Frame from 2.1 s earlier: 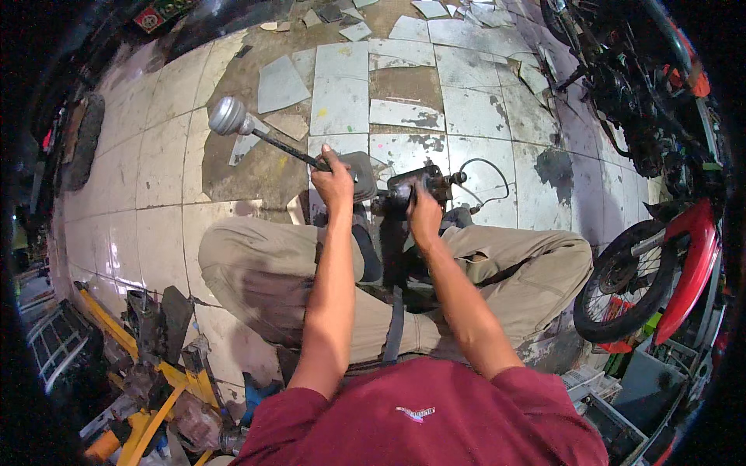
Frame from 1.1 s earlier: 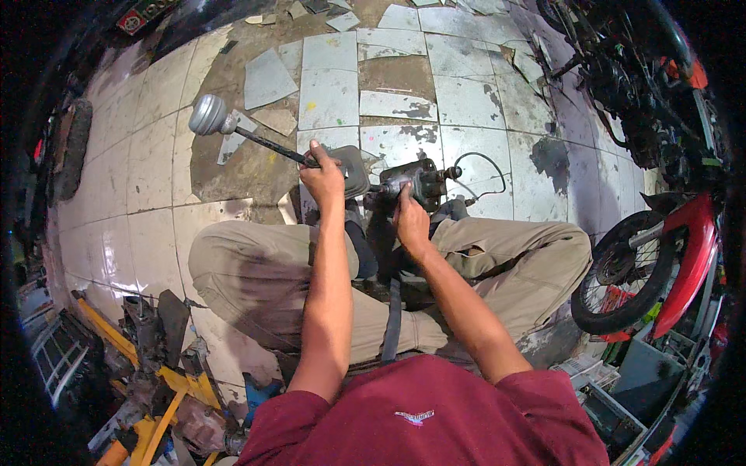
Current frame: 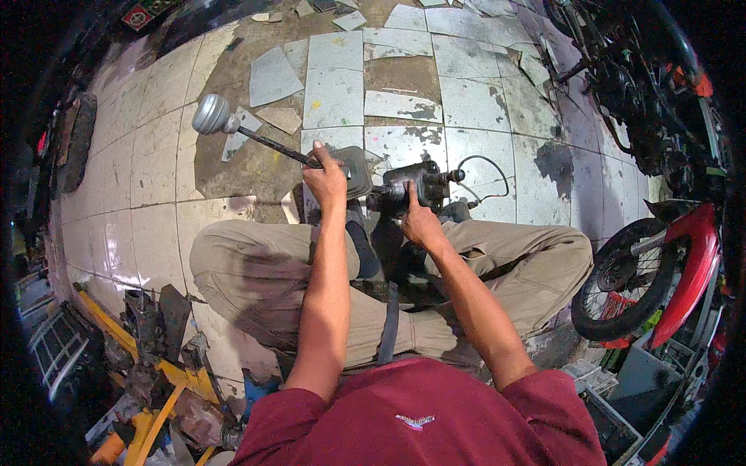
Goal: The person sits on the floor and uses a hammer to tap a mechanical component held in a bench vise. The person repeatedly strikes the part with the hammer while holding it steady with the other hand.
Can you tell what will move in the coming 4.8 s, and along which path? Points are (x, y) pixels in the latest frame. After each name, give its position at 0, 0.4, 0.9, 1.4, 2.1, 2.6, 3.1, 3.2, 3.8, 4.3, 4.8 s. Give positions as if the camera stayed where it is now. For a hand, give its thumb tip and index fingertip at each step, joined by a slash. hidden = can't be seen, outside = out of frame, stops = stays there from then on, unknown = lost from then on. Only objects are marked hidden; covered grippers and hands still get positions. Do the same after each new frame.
folded dark sandpaper strip: (411, 186) (415, 182) (409, 183) (413, 177) (415, 178) (411, 182) (418, 164) (422, 171) (453, 134) (462, 168) (418, 181)
right hand: (408, 217)/(416, 186) (410, 212)/(421, 177) (405, 218)/(418, 182) (402, 208)/(421, 172) (403, 205)/(427, 174) (396, 209)/(420, 178) (414, 194)/(425, 161) (425, 188)/(430, 160) (457, 147)/(460, 142) (461, 185)/(464, 184) (422, 203)/(427, 174)

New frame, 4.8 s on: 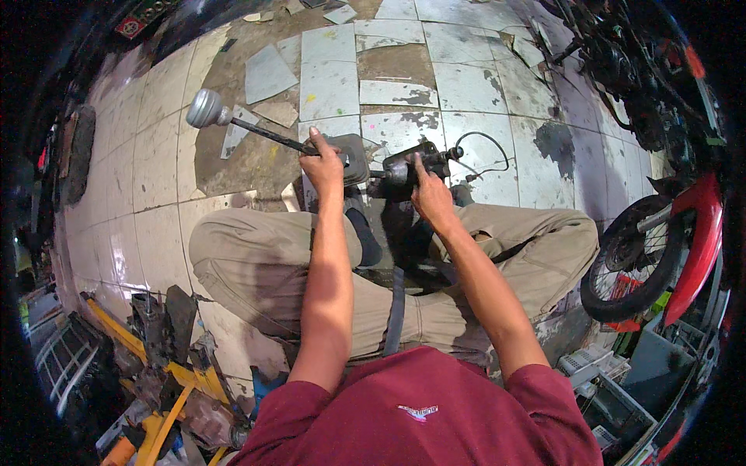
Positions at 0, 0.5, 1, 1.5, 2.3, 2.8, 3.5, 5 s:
right hand: (419, 188)/(422, 159) (416, 186)/(423, 156) (422, 165)/(420, 152) (413, 165)/(413, 164) (421, 178)/(422, 169) (420, 172)/(415, 164) (411, 187)/(414, 162) (398, 199)/(409, 158)

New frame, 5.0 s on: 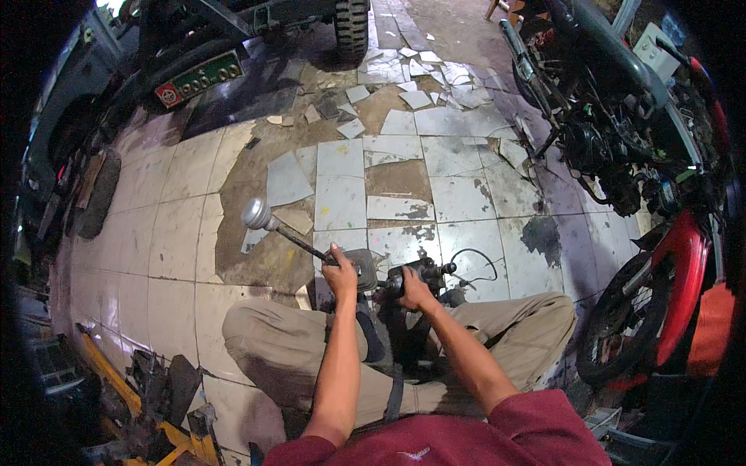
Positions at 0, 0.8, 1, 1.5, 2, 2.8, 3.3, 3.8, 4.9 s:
gear shifter assembly with silver knob, grey boot and black housing: (362, 269) (362, 270) (365, 270) (363, 271) (363, 270) (362, 270) (361, 270) (367, 274) (378, 282)
folded dark sandpaper strip: hidden (411, 285) (408, 279) (405, 280) (401, 277) (396, 277) (407, 280) (417, 276) (423, 274)
left hand: (336, 244)/(343, 256) (335, 244)/(342, 256) (335, 243)/(346, 260) (335, 242)/(344, 258) (335, 243)/(345, 259) (335, 242)/(341, 255) (334, 244)/(344, 260) (336, 248)/(348, 263) (348, 261)/(353, 267)
right hand: (400, 304)/(408, 267) (406, 321)/(414, 280) (402, 314)/(410, 273) (401, 304)/(408, 273) (399, 302)/(402, 275) (396, 301)/(400, 275) (402, 308)/(411, 278) (406, 303)/(421, 273) (408, 294)/(426, 270)

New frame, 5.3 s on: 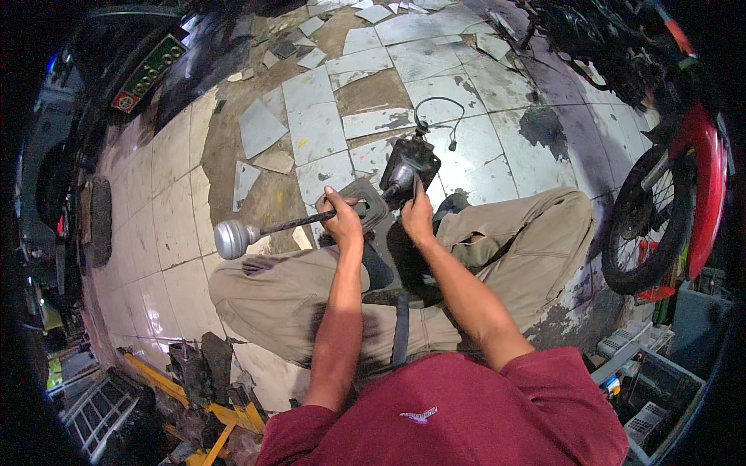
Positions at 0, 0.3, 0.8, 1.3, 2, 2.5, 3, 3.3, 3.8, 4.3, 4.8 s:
gear shifter assembly with silver knob, grey boot and black housing: (366, 204) (371, 199) (351, 203) (344, 210) stops
folded dark sandpaper strip: (416, 183) (411, 195) (411, 191) (399, 197) (395, 194) (397, 195) (387, 197) (380, 197) (399, 196) (393, 197) (382, 198)
left hand: (330, 188)/(340, 196) (342, 174)/(354, 193) (310, 168)/(327, 188) (282, 194)/(317, 204) (292, 196)/(324, 193) stops
right hand: (412, 202)/(422, 177) (404, 203)/(415, 186) (413, 187)/(414, 187) (398, 201)/(397, 189) (394, 196)/(396, 188) (395, 195)/(396, 190) (391, 194)/(390, 186) (390, 201)/(384, 189) (393, 197)/(391, 187) (393, 198)/(391, 190) (387, 201)/(385, 193)

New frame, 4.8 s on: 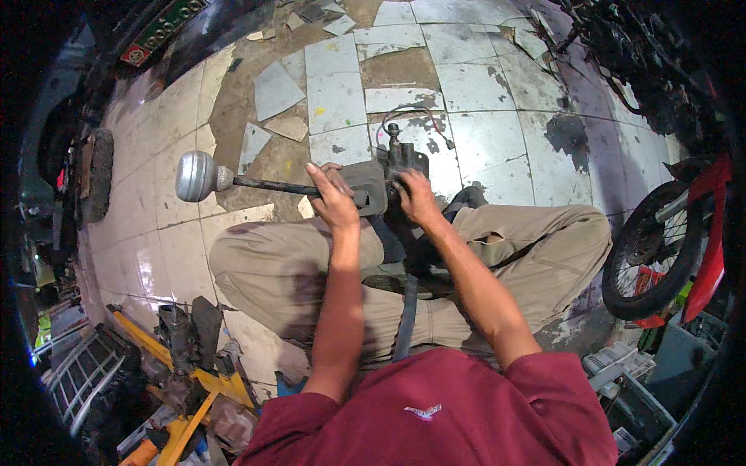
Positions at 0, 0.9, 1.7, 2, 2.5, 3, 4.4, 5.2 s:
right hand: (403, 184)/(402, 175) (405, 184)/(406, 173) (401, 206)/(400, 173) (400, 218)/(405, 175) (397, 228)/(407, 183) (400, 214)/(407, 178) stops

